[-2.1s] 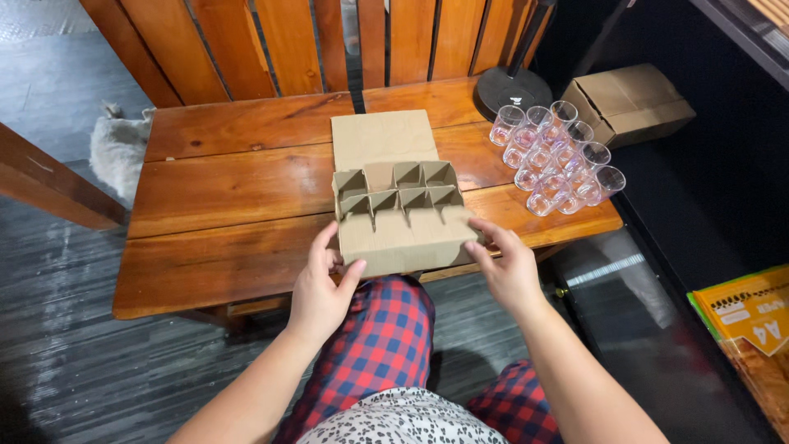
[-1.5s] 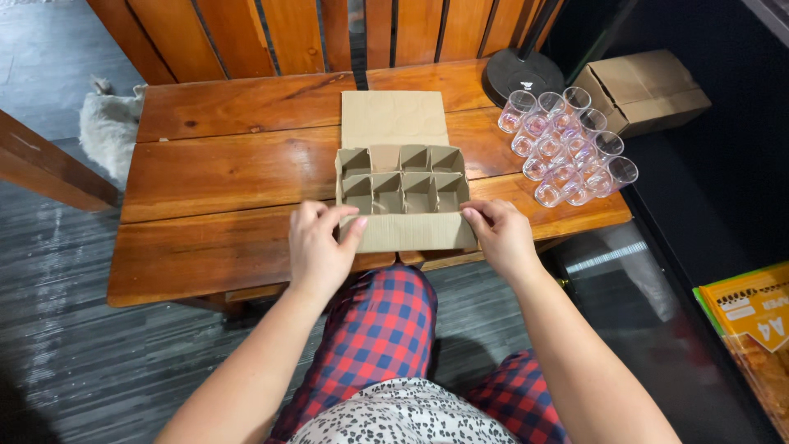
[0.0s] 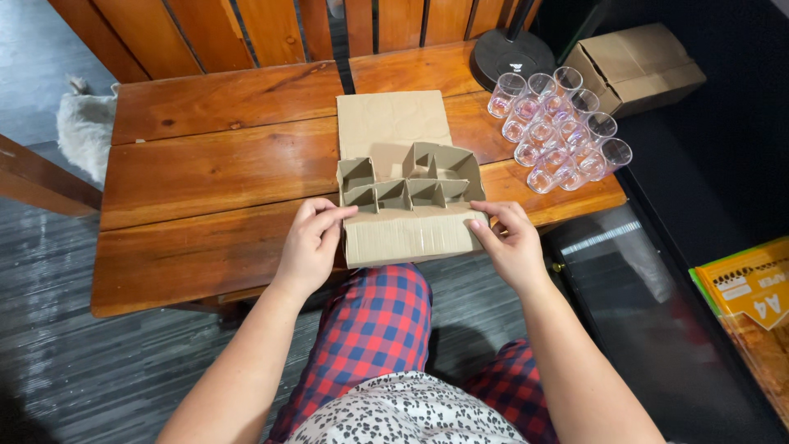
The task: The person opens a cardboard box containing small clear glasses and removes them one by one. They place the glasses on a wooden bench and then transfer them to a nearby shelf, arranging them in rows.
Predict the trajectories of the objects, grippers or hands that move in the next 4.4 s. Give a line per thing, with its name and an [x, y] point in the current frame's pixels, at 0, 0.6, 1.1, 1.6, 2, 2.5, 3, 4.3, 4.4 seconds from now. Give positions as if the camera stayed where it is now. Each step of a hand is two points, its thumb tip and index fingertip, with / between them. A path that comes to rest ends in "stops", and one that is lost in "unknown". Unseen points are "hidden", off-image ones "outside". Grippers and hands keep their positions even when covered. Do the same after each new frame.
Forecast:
cardboard box with dividers: [411, 207] [411, 204] [409, 203] [409, 205] [410, 215] [403, 222] [404, 228] [442, 211] [479, 218]
left hand: [336, 230]/[356, 217] [372, 231]/[361, 217] [373, 225]/[363, 220] [366, 200]/[332, 180] [341, 188]/[330, 183] [339, 207]/[331, 181] [348, 210]/[342, 199] [357, 223]/[352, 216] [380, 232]/[375, 233]
right hand: [475, 229]/[478, 210] [459, 216]/[461, 206] [454, 211]/[459, 210] [444, 181]/[468, 154] [477, 195]/[469, 190] [470, 216]/[469, 194] [497, 204]/[474, 201] [433, 301]/[457, 277] [464, 312]/[493, 287]

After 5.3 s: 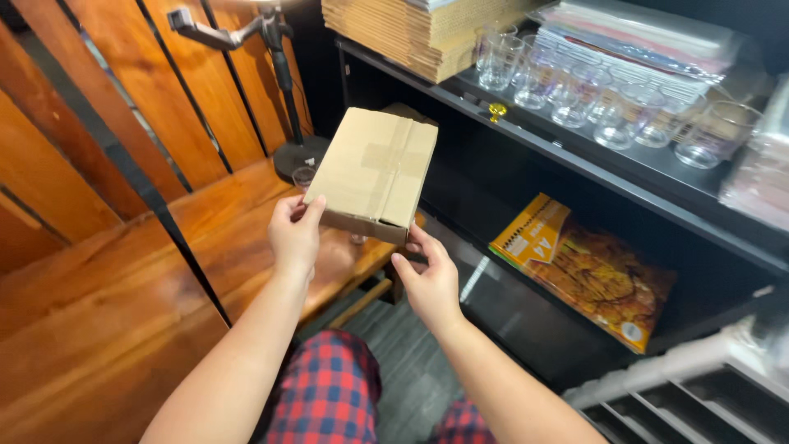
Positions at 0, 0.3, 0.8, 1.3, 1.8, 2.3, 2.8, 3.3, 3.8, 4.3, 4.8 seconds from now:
cardboard box with dividers: [372, 173] [373, 142] [377, 118] [390, 120] stops
left hand: [328, 204]/[312, 201] [328, 144]/[315, 143] [337, 109]/[329, 110] [356, 108]/[345, 106] [366, 121]/[354, 118] [373, 123]/[359, 121] [380, 196]/[378, 177] [398, 320]/[399, 307] [389, 339]/[385, 333] [381, 335]/[377, 329] [384, 345]/[383, 336]
right hand: [396, 264]/[414, 232] [370, 210]/[394, 188] [361, 155]/[386, 142] [371, 149]/[396, 145] [365, 146]/[393, 146] [364, 142]/[393, 145] [387, 224]/[392, 208] [478, 345]/[480, 330] [474, 367]/[477, 358] [474, 369]/[476, 360] [453, 367]/[456, 360]

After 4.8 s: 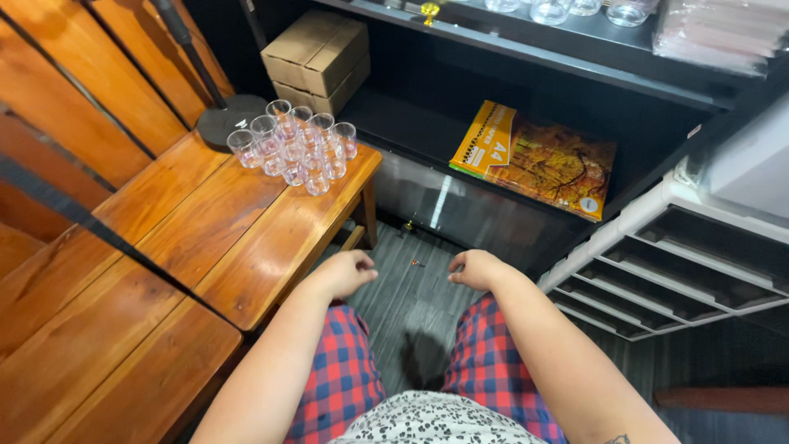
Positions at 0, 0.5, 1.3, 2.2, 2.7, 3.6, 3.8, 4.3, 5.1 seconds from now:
small clear glass: [316, 176] [316, 176] [316, 176] [310, 178] [350, 171] [374, 112] [369, 107] [365, 98] [351, 100]
left hand: [377, 281]/[373, 273] [377, 270]/[374, 264] [334, 224]/[330, 217] [317, 203]/[295, 173] [360, 194]/[338, 164] [377, 110]/[362, 105] [379, 100]/[355, 101] [378, 88]/[356, 98] [378, 86]/[356, 95]
right hand: [447, 282]/[447, 275] [447, 275]/[447, 271] [389, 237]/[387, 225] [312, 192]/[320, 171] [352, 177]/[362, 160] [369, 116]/[378, 99] [369, 111]/[374, 100] [374, 100]/[367, 94] [364, 93]/[361, 84]

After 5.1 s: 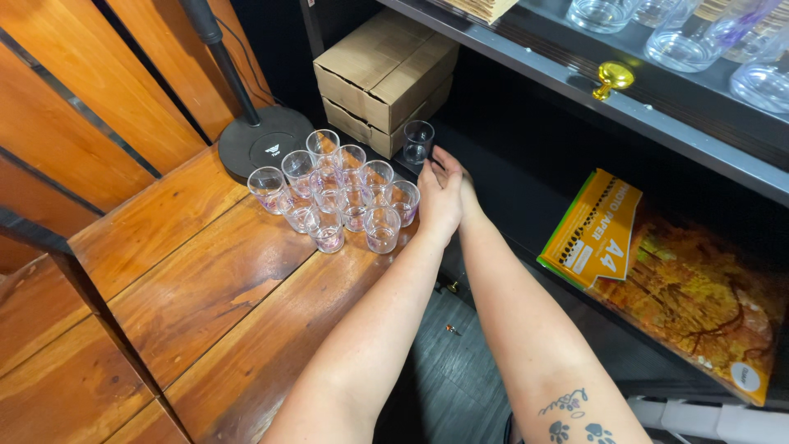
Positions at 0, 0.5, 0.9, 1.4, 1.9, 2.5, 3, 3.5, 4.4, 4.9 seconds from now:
small clear glass: [382, 229] [382, 229] [382, 229] [378, 235] [379, 236] [392, 248] [450, 217] [455, 189] [445, 161] [439, 158]
left hand: [464, 160]/[427, 156] [493, 254]/[452, 220] [410, 276]/[404, 264] [384, 279]/[355, 248] [383, 279]/[357, 242] [403, 276]/[380, 254] [467, 247]/[439, 223] [471, 202]/[446, 188] [468, 167]/[431, 160] [470, 173]/[437, 169]
right hand: [439, 158]/[438, 143] [437, 247]/[442, 229] [402, 281]/[405, 263] [379, 277]/[403, 244] [374, 272]/[392, 237] [397, 281]/[413, 254] [458, 251]/[473, 228] [461, 210]/[474, 186] [454, 166]/[452, 158] [472, 190]/[483, 163]

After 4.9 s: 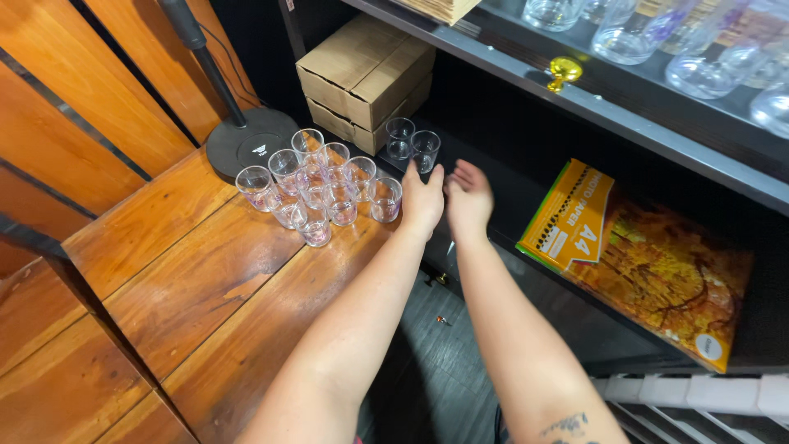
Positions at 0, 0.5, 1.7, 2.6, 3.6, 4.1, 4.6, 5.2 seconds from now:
small clear glass: [385, 199] [385, 199] [385, 199] [380, 197] [420, 224] [652, 192] outside outside
left hand: [445, 162]/[416, 160] [480, 311]/[479, 302] [387, 248]/[375, 261] [386, 234]/[355, 195] [412, 273]/[400, 225] [624, 284]/[650, 204] outside outside
right hand: [449, 178]/[459, 152] outside [580, 415]/[577, 441] [374, 227]/[393, 195] [409, 260]/[435, 236] [636, 256]/[701, 236] outside outside

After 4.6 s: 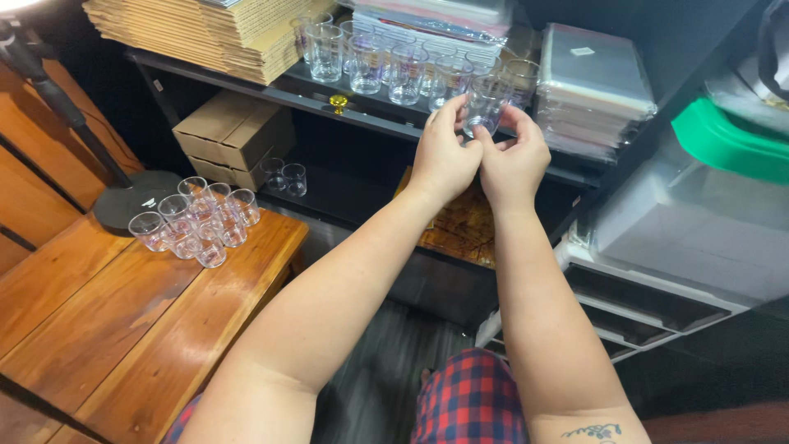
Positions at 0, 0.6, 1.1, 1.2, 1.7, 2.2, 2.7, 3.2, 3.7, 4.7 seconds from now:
left hand: [477, 146]/[468, 99] [478, 141]/[483, 110] [441, 206]/[450, 178] [417, 226]/[423, 201] [328, 296]/[328, 281] [199, 266]/[185, 263] [202, 264]/[178, 256] [210, 267]/[180, 257] stops
right hand: [478, 131]/[505, 111] [484, 120]/[513, 102] [459, 178]/[460, 170] [426, 199]/[425, 191] [322, 278]/[312, 274] [253, 284]/[254, 274] [209, 269]/[223, 247] [205, 279]/[214, 253] stops

